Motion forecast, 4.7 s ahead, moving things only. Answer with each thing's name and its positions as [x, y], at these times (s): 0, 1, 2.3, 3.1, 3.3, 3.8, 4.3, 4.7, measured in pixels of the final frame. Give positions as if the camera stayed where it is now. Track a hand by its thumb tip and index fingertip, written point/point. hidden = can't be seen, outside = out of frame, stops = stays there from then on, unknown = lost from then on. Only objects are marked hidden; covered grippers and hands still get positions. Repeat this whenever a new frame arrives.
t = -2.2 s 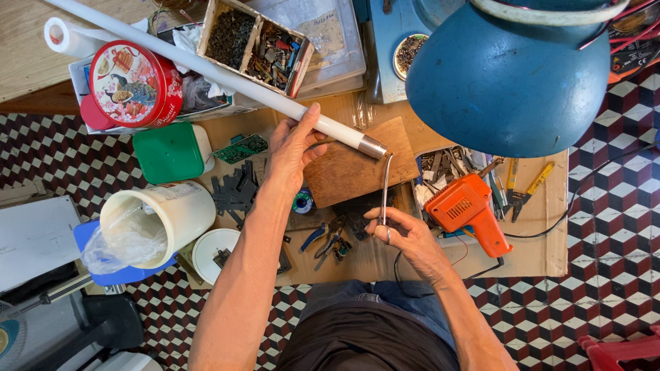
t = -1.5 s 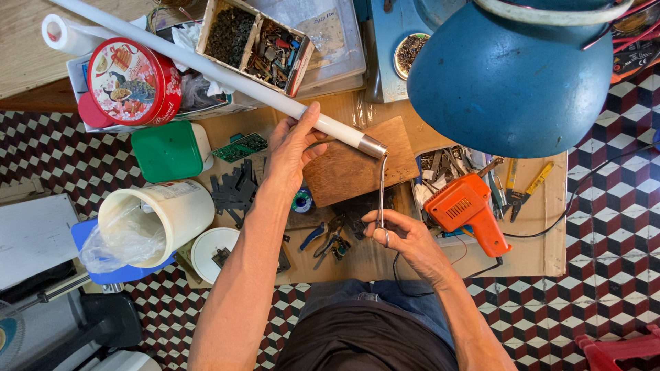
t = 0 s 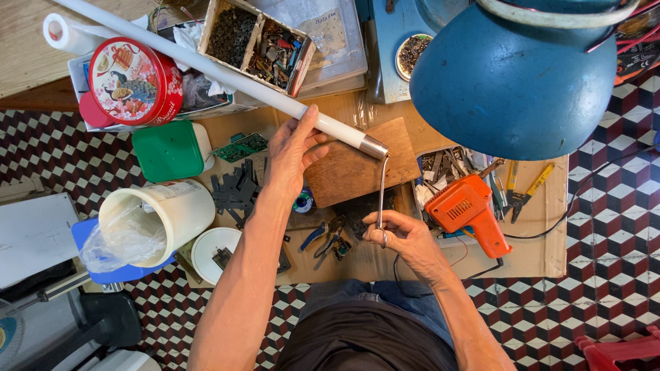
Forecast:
white tube light with metal end cap: [225, 76] [238, 103] stops
orange soldering gun: [464, 207] [464, 207] [461, 200] [487, 220] [484, 217] [475, 215] stops
left hand: [312, 112]/[314, 118] [381, 200]/[380, 196] [386, 192]/[390, 189] stops
right hand: [371, 235]/[366, 224] [374, 236]/[369, 220] [467, 222]/[488, 197] [438, 236]/[440, 227] [434, 232]/[436, 224] [424, 229]/[429, 219] [426, 228]/[442, 207] [426, 230]/[441, 208]

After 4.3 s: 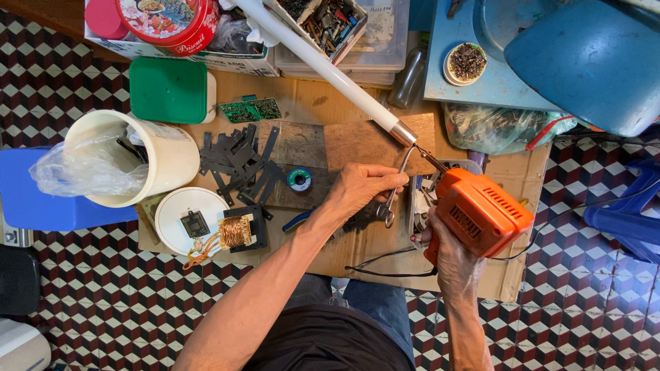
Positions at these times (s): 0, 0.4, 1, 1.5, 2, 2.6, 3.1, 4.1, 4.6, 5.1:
right hand: [435, 220]/[452, 204] [434, 222]/[451, 205] [434, 221]/[451, 205] [433, 220]/[443, 208] [432, 219]/[441, 209] [432, 220]/[439, 209] [433, 220]/[436, 211] [438, 225]/[442, 216] stops

